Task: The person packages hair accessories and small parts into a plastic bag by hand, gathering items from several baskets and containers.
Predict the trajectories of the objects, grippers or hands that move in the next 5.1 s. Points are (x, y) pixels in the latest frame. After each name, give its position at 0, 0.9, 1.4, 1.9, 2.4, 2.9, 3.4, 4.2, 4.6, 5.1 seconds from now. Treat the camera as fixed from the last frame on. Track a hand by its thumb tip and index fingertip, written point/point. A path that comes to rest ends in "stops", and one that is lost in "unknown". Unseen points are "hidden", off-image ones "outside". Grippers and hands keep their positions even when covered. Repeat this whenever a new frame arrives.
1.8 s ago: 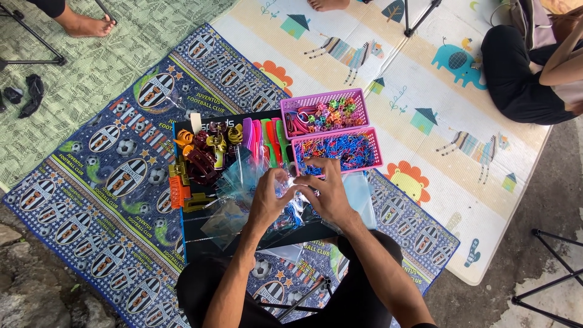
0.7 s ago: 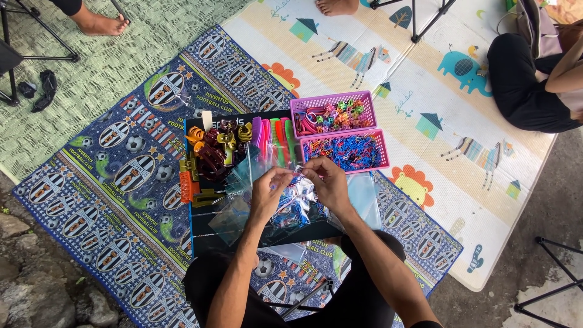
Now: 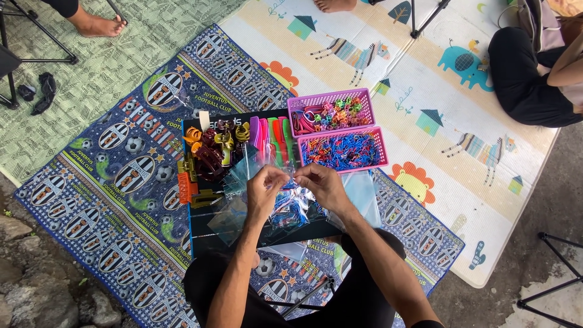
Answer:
right hand: (295, 179)/(294, 178) (299, 174)/(294, 173) (300, 173)/(298, 176) (298, 175)/(294, 174) (301, 171)/(297, 167) (301, 170)/(301, 163) (292, 181)/(295, 179) (295, 179)/(294, 174) (298, 174)/(297, 176) (293, 181)/(291, 177)

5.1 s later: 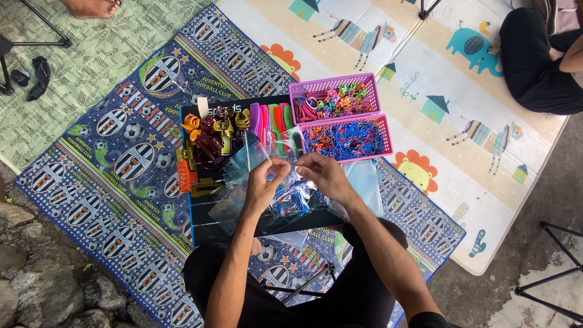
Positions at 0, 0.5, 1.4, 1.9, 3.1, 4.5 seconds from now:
clear plastic zip bag: (287, 159) (272, 163) (253, 158) (260, 163) (264, 162) hidden
clear plastic zip bag: hidden hidden (357, 192) (356, 193) (350, 189) (299, 178)
left hand: (289, 167)/(289, 167) (268, 166)/(266, 167) (258, 166)/(247, 167) (253, 155)/(236, 149) (265, 157)/(260, 154) (296, 171)/(297, 169)
right hand: (296, 171)/(294, 167) (291, 181)/(288, 174) (330, 177)/(330, 176) (352, 192)/(361, 180) (348, 186)/(354, 181) (302, 167)/(305, 168)

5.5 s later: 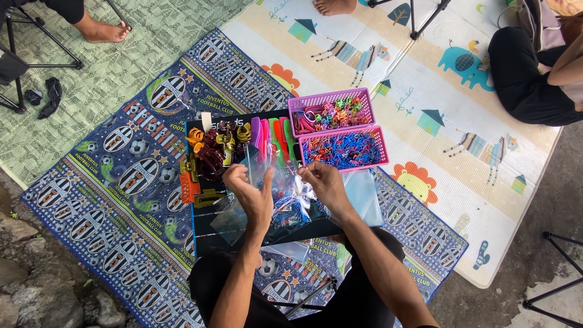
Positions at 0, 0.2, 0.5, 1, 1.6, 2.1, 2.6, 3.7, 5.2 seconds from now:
left hand: (272, 168)/(248, 169) (303, 189)/(290, 182) (296, 184)/(292, 183) (297, 185)/(293, 187) (287, 185)/(286, 195) (301, 193)/(296, 202) (289, 184)/(291, 175) (296, 192)/(292, 190) (302, 199)/(290, 178)
right hand: (297, 171)/(300, 178) (294, 174)/(299, 179) (292, 180)/(292, 172) (295, 180)/(298, 172) (304, 177)/(292, 183) (299, 182)/(296, 183) (295, 187)/(303, 190) (304, 191)/(296, 191) (288, 205)/(294, 184)

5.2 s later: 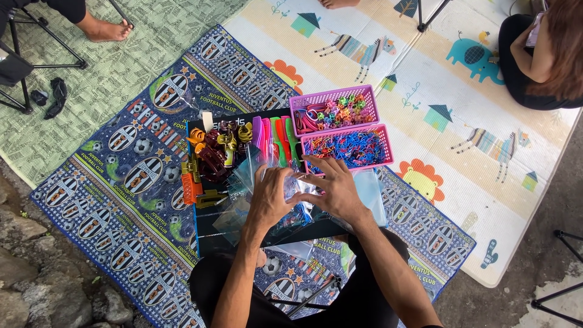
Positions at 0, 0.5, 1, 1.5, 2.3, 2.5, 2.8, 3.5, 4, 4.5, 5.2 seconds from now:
pinch of small colorful hair elastics: hidden hidden hidden hidden (323, 152) (321, 159) (299, 174) (290, 179) hidden hidden hidden
right hand: (291, 200)/(297, 178) (303, 190)/(302, 182) (326, 154)/(324, 151) (315, 163)/(314, 153) (322, 151)/(317, 152) (319, 157)/(314, 156) (304, 176)/(297, 173) (302, 178)/(299, 177) (339, 152)/(335, 148) (342, 157)/(342, 155) (332, 151)/(331, 153)

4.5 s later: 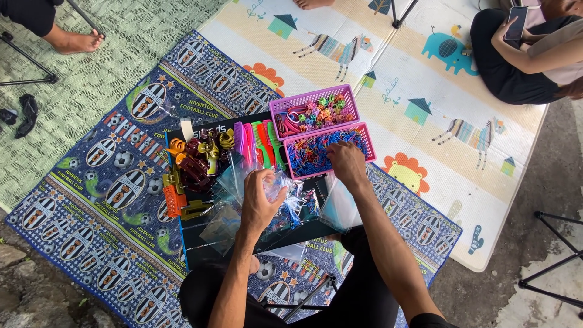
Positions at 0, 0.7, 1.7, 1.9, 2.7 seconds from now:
pinch of small colorful hair elastics: hidden hidden (323, 145) (316, 151) (282, 179)
right hand: (327, 154)/(327, 152) (317, 149)/(316, 151) (318, 146)/(316, 146) (315, 151)/(312, 150) (290, 185)/(282, 185)

